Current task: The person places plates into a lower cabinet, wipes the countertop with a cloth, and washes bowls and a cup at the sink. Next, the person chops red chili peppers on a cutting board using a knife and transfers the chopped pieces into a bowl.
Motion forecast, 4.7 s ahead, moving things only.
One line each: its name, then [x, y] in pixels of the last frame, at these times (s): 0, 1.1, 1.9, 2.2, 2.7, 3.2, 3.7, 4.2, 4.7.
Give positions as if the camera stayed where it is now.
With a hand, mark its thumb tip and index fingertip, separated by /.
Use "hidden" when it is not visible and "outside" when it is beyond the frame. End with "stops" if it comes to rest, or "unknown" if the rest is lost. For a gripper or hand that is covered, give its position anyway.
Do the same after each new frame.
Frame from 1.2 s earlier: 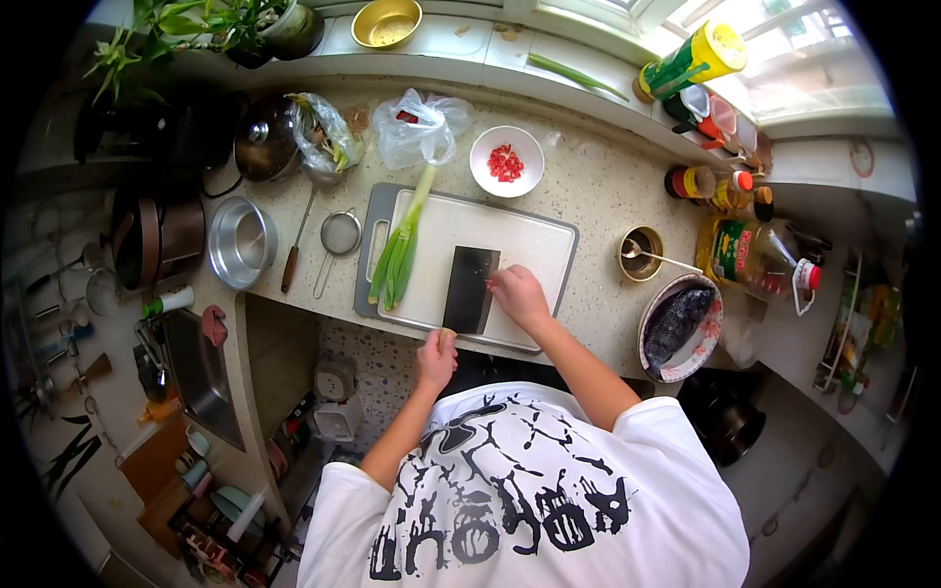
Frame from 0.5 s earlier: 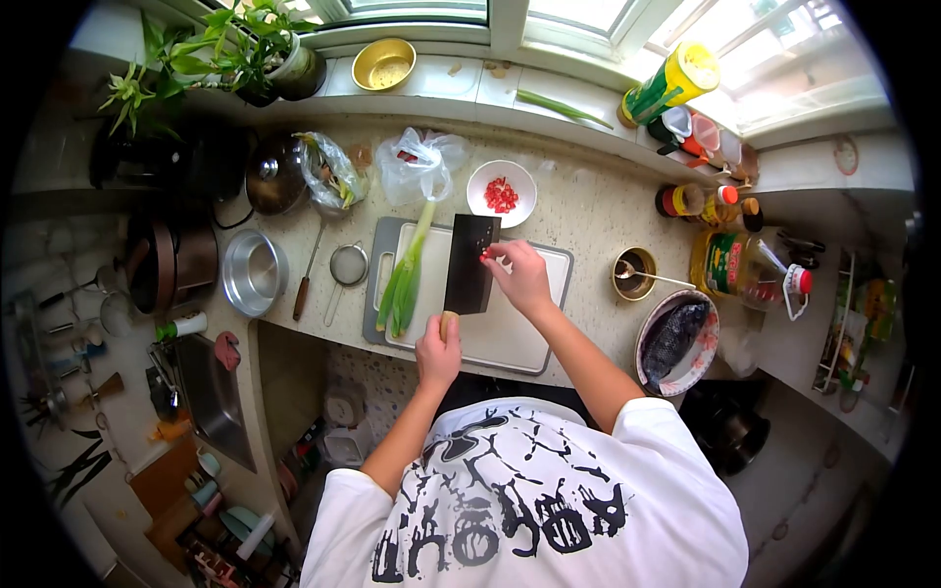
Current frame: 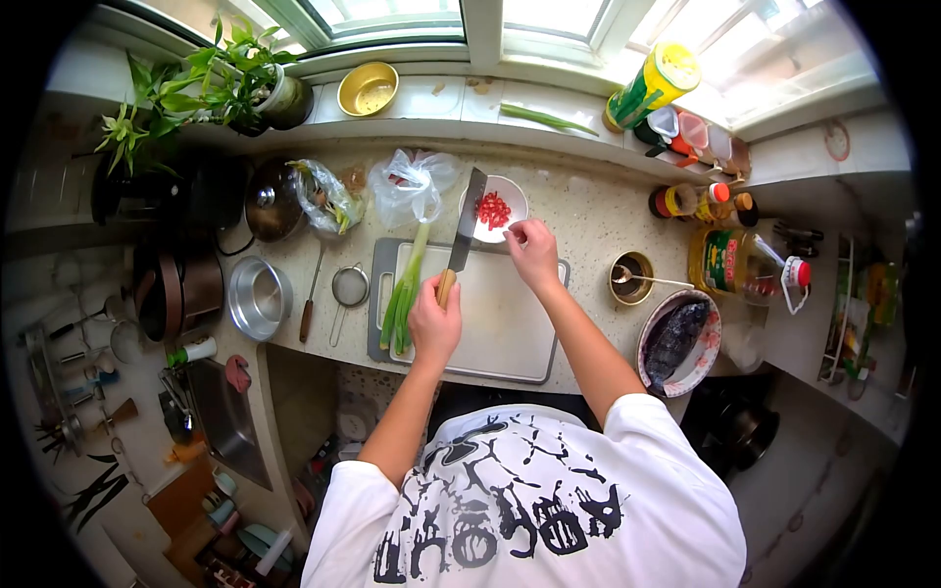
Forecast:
cleaver with wooden handle: [466, 226] [455, 315] [464, 314] [468, 310] [473, 313] [474, 314] [474, 314] [474, 314] [474, 322]
bunch of green onions: [406, 294] [406, 294] [406, 294] [406, 294] [406, 294] [409, 284] [353, 312] [338, 321] [338, 321]
white and grey cutting board: [468, 309] [468, 309] [468, 309] [468, 309] [468, 309] [468, 309] [468, 309] [468, 309] [456, 324]
left hand: [456, 286]/[442, 279] [444, 361]/[452, 363] [448, 358]/[453, 359] [454, 356]/[446, 353] [464, 358]/[452, 352] [419, 296]/[392, 282] [364, 318]/[343, 311] [382, 322]/[365, 305] [378, 335]/[374, 325]
right hand: [508, 233]/[513, 229] [525, 268]/[534, 260] [508, 224]/[509, 221] [505, 261]/[501, 243] [508, 364]/[512, 361] [491, 376]/[495, 373] [489, 383]/[494, 380] [457, 384]/[476, 371] [470, 389]/[483, 379]

